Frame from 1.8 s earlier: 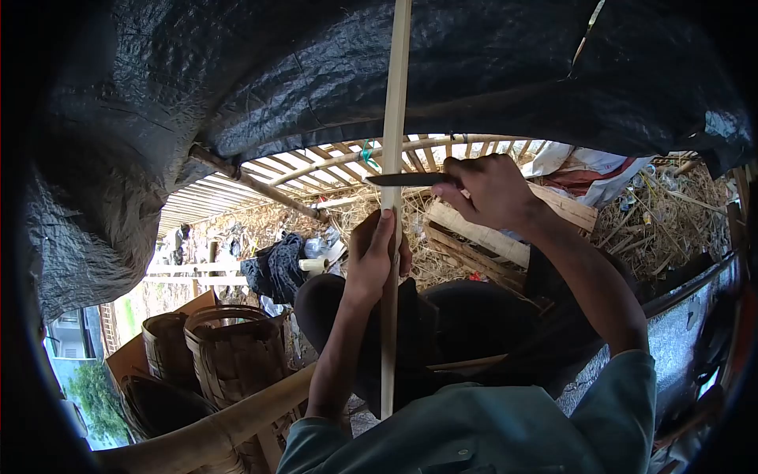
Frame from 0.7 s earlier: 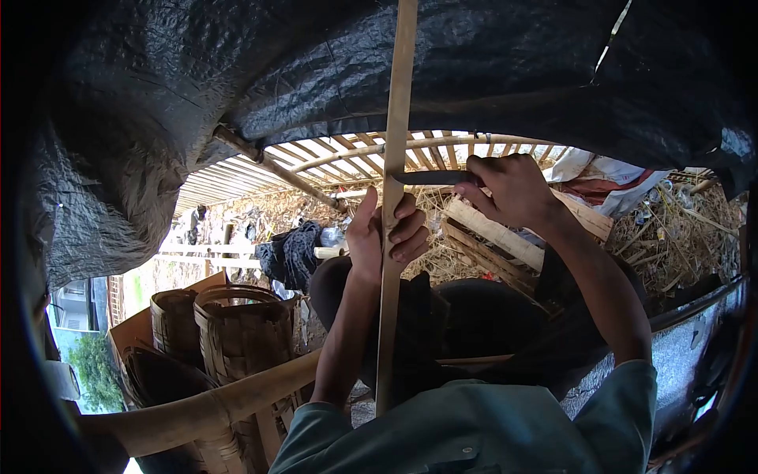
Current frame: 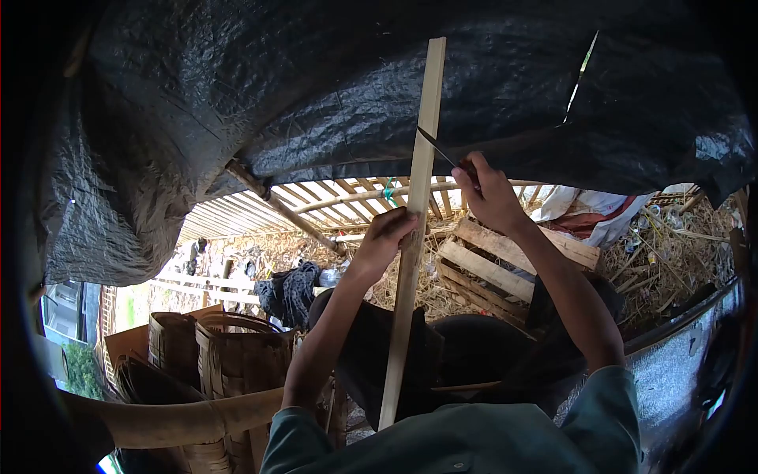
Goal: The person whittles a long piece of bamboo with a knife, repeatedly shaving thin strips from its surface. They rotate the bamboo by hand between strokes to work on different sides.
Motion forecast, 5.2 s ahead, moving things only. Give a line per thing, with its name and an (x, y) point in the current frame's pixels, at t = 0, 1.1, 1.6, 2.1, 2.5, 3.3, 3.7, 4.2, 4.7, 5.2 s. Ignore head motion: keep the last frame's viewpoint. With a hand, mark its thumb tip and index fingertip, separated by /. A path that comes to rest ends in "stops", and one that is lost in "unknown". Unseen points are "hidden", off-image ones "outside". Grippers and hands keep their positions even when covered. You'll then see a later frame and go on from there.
long bamboo strip: (413, 237) (436, 227) (438, 211) (440, 210) (450, 217) (451, 220) (454, 215) (463, 214) (447, 217) (448, 213)
knife with pink handle: (448, 158) (451, 196) (446, 225) (452, 226) (446, 230) (462, 210) (445, 227) (491, 182) (487, 185) (451, 230)
left hand: (413, 214)/(422, 222) (436, 210)/(442, 221) (439, 217)/(446, 230) (440, 229)/(443, 231) (445, 222)/(452, 234) (449, 217)/(456, 230) (451, 225)/(456, 233) (455, 231)/(466, 238) (443, 215)/(452, 225) (448, 224)/(451, 235)
right hand: (455, 174)/(465, 169) (460, 205)/(463, 211) (459, 233)/(467, 227) (461, 234)/(470, 226) (454, 237)/(469, 227) (468, 216)/(482, 211) (454, 237)/(468, 232) (496, 187)/(510, 199) (490, 192)/(494, 208) (459, 231)/(476, 228)

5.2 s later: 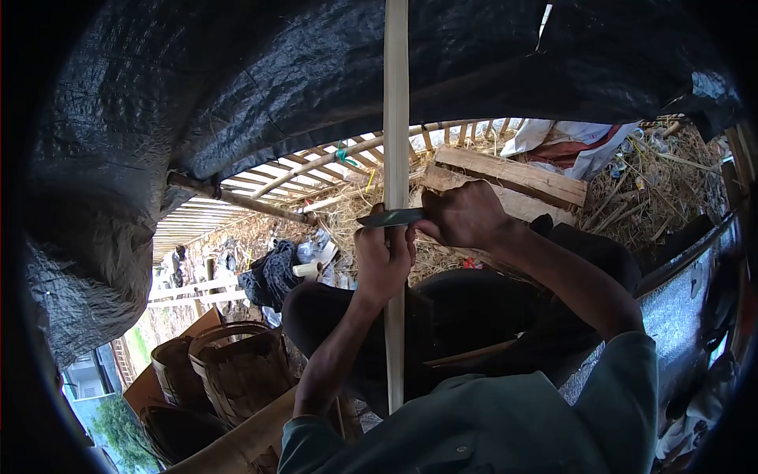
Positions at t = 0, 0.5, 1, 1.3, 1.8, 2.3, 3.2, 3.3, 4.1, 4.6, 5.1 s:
long bamboo strip: (396, 199) (389, 195) (386, 202) (386, 207) (384, 207) (391, 207) (401, 208) (399, 206) (430, 226) (421, 206) (417, 209)
knife with pink handle: (405, 216) (447, 112) (394, 215) (392, 226) (398, 181) (383, 230) (410, 152) (410, 151) (447, 74) (430, 97) (409, 186)
left hand: (397, 215)/(406, 226) (380, 199)/(398, 223) (375, 194)/(400, 219) (377, 204)/(396, 232) (380, 207)/(395, 226) (398, 219)/(407, 224) (400, 213)/(411, 233) (399, 212)/(410, 233) (419, 237)/(432, 265) (409, 219)/(425, 249) (407, 205)/(427, 233)
right hand: (415, 217)/(437, 205) (458, 123)/(469, 140) (405, 225)/(427, 209) (400, 233)/(421, 213) (402, 191)/(433, 185) (392, 238)/(414, 214) (420, 160)/(447, 156) (420, 160)/(447, 156) (457, 82)/(487, 104) (444, 106)/(476, 123) (422, 196)/(440, 187)

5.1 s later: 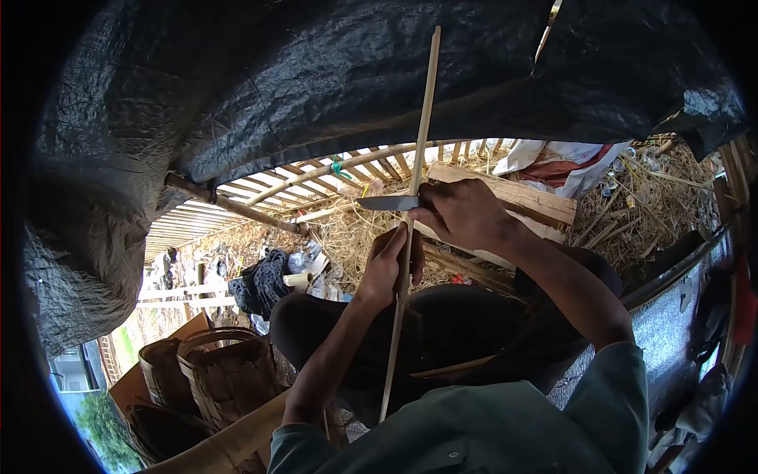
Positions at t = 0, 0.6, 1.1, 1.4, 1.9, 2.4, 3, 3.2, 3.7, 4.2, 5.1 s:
long bamboo strip: (410, 225) (409, 215) (408, 216) (406, 215) (404, 227) (408, 205) (401, 231) (423, 225) (434, 211) (418, 205) (415, 226)
knife with pink handle: (403, 203) (406, 229) (407, 228) (405, 228) (430, 161) (404, 216) (410, 214) (473, 91) (496, 81) (403, 220) (426, 167)
left hand: (400, 221)/(418, 247) (407, 229)/(420, 244) (411, 232)/(419, 253) (414, 243)/(410, 255) (412, 236)/(410, 250) (414, 238)/(414, 243) (412, 238)/(407, 244) (431, 245)/(424, 257) (436, 225)/(437, 233) (407, 211)/(420, 230) (404, 223)/(420, 247)
right hand: (415, 212)/(432, 204) (408, 242)/(439, 236) (408, 240)/(442, 234) (405, 238)/(439, 233) (434, 171)/(464, 186) (405, 230)/(439, 218) (407, 214)/(435, 211) (477, 106)/(498, 131) (504, 92)/(525, 117) (408, 223)/(439, 213) (441, 180)/(462, 188)

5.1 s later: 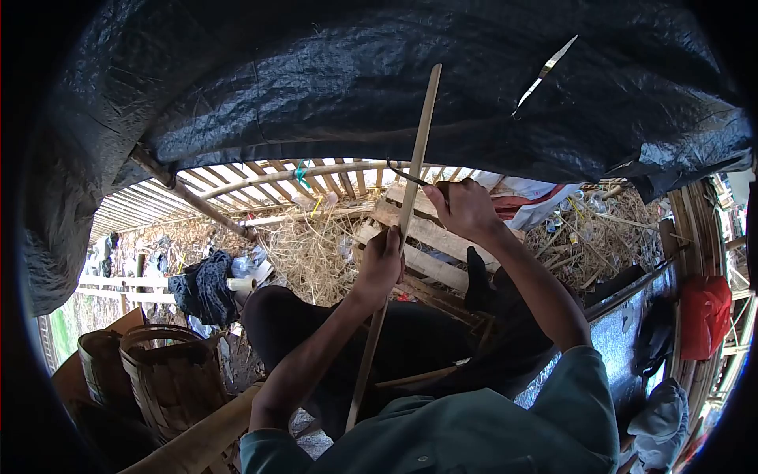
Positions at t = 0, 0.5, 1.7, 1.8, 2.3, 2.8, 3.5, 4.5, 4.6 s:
long bamboo strip: (403, 231) (401, 239) (379, 233) (380, 231) (393, 251) (388, 235) (398, 236) (410, 239) (422, 250)
knife with pink handle: (417, 180) (394, 253) (379, 243) (381, 242) (422, 147) (394, 210) (441, 134) (430, 147) (470, 108)
left hand: (393, 228)/(405, 251) (391, 232)/(403, 253) (371, 233)/(379, 261) (373, 238)/(370, 270) (386, 245)/(394, 266) (378, 225)/(390, 251) (390, 241)/(395, 254) (404, 248)/(409, 266) (415, 261)/(420, 284)
right hand: (430, 193)/(445, 203) (401, 263)/(420, 255) (380, 252)/(399, 240) (382, 253)/(407, 244) (424, 163)/(443, 179) (398, 216)/(422, 214) (449, 138)/(470, 157) (429, 159)/(446, 166) (471, 119)/(485, 139)

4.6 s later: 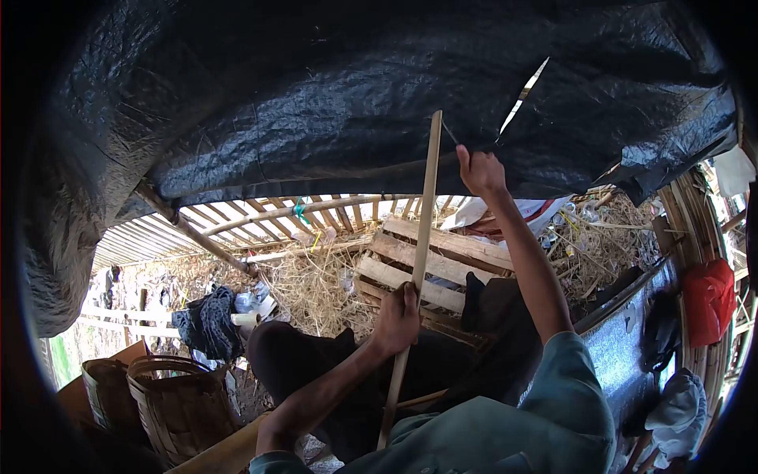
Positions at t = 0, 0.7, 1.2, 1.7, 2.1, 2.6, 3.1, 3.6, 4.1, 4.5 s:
long bamboo strip: (418, 273) (384, 258) (375, 252) (377, 250) (379, 254) (368, 251) (382, 261) (359, 267) (378, 263) (356, 265)
knife with pink handle: (454, 139) (419, 166) (377, 259) (408, 182) (396, 190) (395, 248) (390, 195) (425, 227) (390, 217) (403, 211)
left hand: (412, 283)/(419, 304) (377, 261)/(386, 281) (373, 259)/(378, 271) (382, 254)/(382, 272) (388, 258)/(383, 274) (371, 252)/(374, 276) (396, 257)/(388, 277) (376, 258)/(369, 280) (402, 264)/(384, 279) (376, 256)/(367, 274)
right hand: (455, 149)/(470, 166) (429, 177)/(446, 192) (384, 266)/(403, 256) (416, 195)/(429, 196) (406, 197)/(411, 218) (402, 245)/(411, 259) (410, 213)/(410, 196) (431, 223)/(430, 221) (409, 221)/(405, 240) (424, 218)/(423, 223)

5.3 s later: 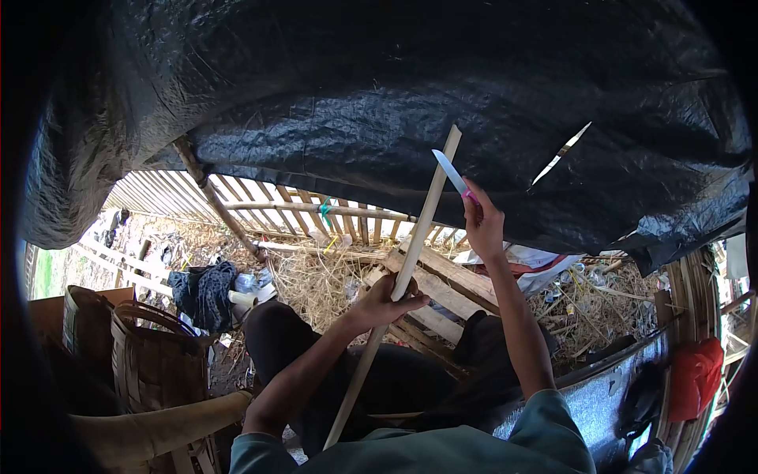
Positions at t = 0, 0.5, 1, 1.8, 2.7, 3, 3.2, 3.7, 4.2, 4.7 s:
long bamboo strip: (403, 280) (388, 275) (379, 274) (390, 252) (362, 237) (373, 233) (387, 237) (408, 258) (402, 251) (414, 251)
knife with pink handle: (456, 179) (428, 205) (426, 211) (415, 228) (425, 220) (417, 219) (409, 232) (405, 248) (399, 262) (411, 258)
left hand: (429, 299)/(413, 297) (412, 303)/(391, 293) (404, 295)/(383, 289) (389, 252)/(395, 275) (375, 204)/(374, 222) (381, 205)/(384, 225) (386, 212)/(394, 237) (411, 243)/(420, 263) (399, 241)/(408, 255) (416, 279)/(418, 279)
right hand: (466, 199)/(467, 180) (446, 220)/(438, 203) (446, 229)/(440, 209) (435, 244)/(436, 232) (439, 241)/(443, 228) (432, 240)/(433, 234) (425, 250)/(421, 249) (420, 256)/(423, 258) (409, 273)/(411, 270) (419, 268)/(425, 264)

